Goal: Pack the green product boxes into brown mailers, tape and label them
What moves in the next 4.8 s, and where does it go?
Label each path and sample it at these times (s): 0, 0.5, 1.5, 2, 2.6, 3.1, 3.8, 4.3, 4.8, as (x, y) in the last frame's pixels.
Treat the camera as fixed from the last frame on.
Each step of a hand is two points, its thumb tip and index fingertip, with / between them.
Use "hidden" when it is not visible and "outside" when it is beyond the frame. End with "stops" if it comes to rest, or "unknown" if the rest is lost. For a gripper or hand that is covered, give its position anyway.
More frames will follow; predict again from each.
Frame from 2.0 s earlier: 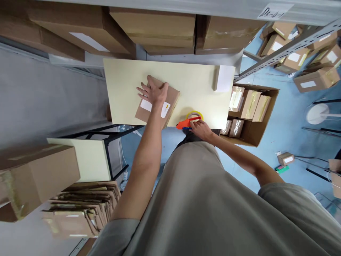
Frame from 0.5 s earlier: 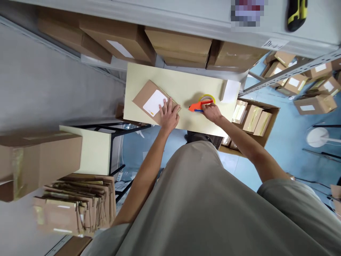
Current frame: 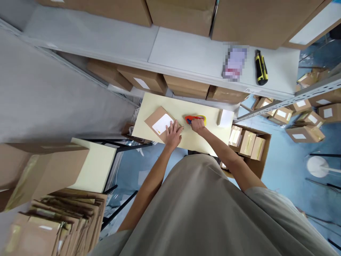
brown cardboard mailer box: (163, 123) (158, 121) (164, 122) (164, 124) (176, 122) (192, 128) (193, 122) (189, 121) (189, 121)
orange and blue tape dispenser: (195, 120) (187, 79) (192, 56) stops
left hand: (180, 136)/(182, 127) (193, 103)/(191, 84) (180, 129)/(173, 120) (182, 132)/(175, 124) (163, 110)/(161, 116) (182, 129)/(182, 133) (184, 135)/(179, 127) (171, 129)/(169, 119) (194, 119)/(196, 113)
right hand: (191, 125)/(193, 123) (189, 88)/(194, 88) (189, 119)/(190, 114) (181, 132)/(179, 125) (192, 125)/(188, 125) (205, 128)/(206, 133) (201, 138)/(205, 126) (214, 130)/(211, 122) (223, 115)/(223, 108)

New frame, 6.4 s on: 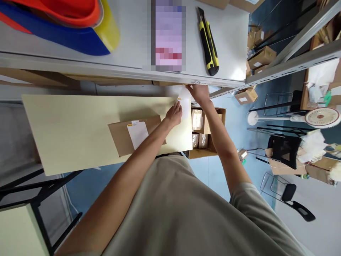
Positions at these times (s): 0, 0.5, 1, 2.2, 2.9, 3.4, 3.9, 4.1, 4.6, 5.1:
white adhesive label: (184, 95) (183, 97) (184, 109) (140, 182) (134, 209) (137, 172) (128, 163) (130, 158) (130, 155) (130, 164)
white label backing paper: hidden hidden hidden hidden hidden (30, 180) outside hidden hidden hidden
left hand: (179, 119)/(181, 106) (183, 119)/(181, 103) (182, 112)/(180, 105) (135, 209)/(136, 203) (135, 213)/(138, 207) (31, 192)/(37, 189) outside/(1, 151) (107, 150)/(109, 148) (116, 165)/(120, 163) (116, 177)/(118, 173)

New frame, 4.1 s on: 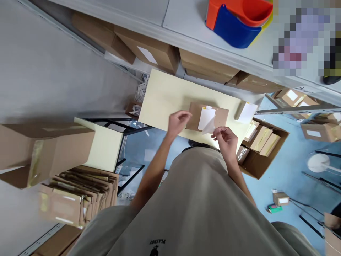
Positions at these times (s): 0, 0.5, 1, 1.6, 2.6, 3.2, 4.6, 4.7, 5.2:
white adhesive label: (209, 127) (206, 125) (201, 133) (198, 135) (206, 118) (206, 119) (209, 124) (209, 124) (211, 122)
left hand: (190, 116)/(191, 115) (197, 127)/(193, 128) (194, 135)/(190, 135) (192, 132)/(188, 131) (202, 127)/(199, 131) stops
right hand: (215, 129)/(215, 132) (194, 141)/(193, 141) (216, 132)/(217, 134) (208, 144)/(206, 146) (211, 107)/(212, 109) (210, 105)/(212, 107) (209, 132)/(216, 119) (210, 132)/(216, 120) (201, 138)/(200, 126)

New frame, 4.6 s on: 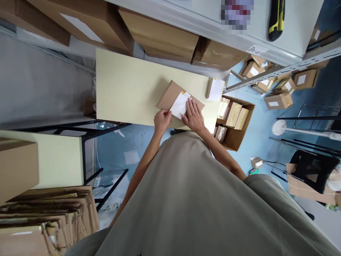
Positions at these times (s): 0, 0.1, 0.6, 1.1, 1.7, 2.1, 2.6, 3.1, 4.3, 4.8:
brown cardboard mailer box: (180, 103) (181, 104) (180, 104) (181, 105) (176, 104) (180, 108) (180, 109) (179, 111) (181, 129) (201, 141)
white adhesive label: (179, 106) (180, 107) (181, 104) (181, 105) (176, 105) (179, 109) (180, 110) (179, 110) (182, 133) (207, 142)
left hand: (171, 112)/(171, 114) (170, 112)/(171, 115) (171, 111)/(171, 114) (171, 111)/(171, 115) (170, 107)/(165, 104) (173, 115)/(158, 100) (175, 119)/(160, 101) (173, 121)/(159, 102) (173, 140)/(167, 136) (194, 146)/(189, 140)
right hand: (180, 114)/(185, 100) (181, 114)/(185, 101) (174, 123)/(171, 111) (175, 129)/(171, 118) (176, 125)/(174, 111) (183, 128)/(176, 117) (178, 116)/(180, 104) (177, 125)/(171, 113) (196, 144)/(197, 136) (216, 159)/(215, 152)

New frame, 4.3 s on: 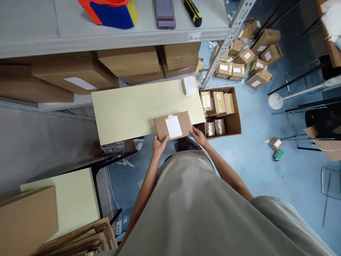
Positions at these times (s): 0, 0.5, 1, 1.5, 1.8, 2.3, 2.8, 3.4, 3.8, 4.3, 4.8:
brown cardboard mailer box: (173, 127) (194, 130) (220, 130) (229, 128) (228, 128) (229, 124) (230, 123) (226, 123) (226, 123) hidden hidden
white adhesive label: (173, 127) (199, 126) hidden hidden hidden hidden hidden hidden hidden hidden hidden
left hand: (168, 137)/(162, 135) (188, 134)/(183, 132) (227, 121)/(226, 115) (237, 119)/(237, 112) (236, 121)/(235, 114) (236, 117)/(237, 111) (238, 121)/(237, 114) (199, 136)/(199, 129) (132, 182)/(137, 177) (79, 237)/(90, 226) outside/(115, 249)
right hand: (188, 130)/(188, 126) (214, 137)/(211, 133) (237, 135)/(233, 136) (245, 132)/(242, 133) (244, 132)/(241, 133) (243, 130)/(241, 130) (241, 131)/(238, 134) (218, 124)/(216, 125) (141, 161)/(143, 157) (70, 226)/(81, 214) outside/(93, 251)

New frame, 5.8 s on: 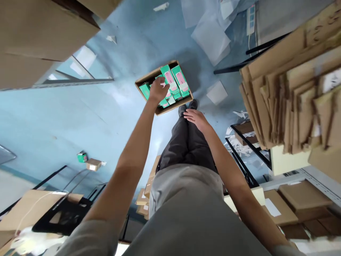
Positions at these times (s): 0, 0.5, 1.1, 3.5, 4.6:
green and pink product box: (181, 80) (180, 82) (199, 115) (260, 226) (265, 240)
left hand: (170, 85)/(167, 79) (178, 74)/(172, 69) (193, 107)/(191, 101) (270, 225)/(268, 222) outside/(279, 245)
right hand: (186, 109)/(186, 111) (182, 89)/(182, 90) (203, 130)/(203, 127) (255, 238)/(250, 232) (254, 236)/(258, 233)

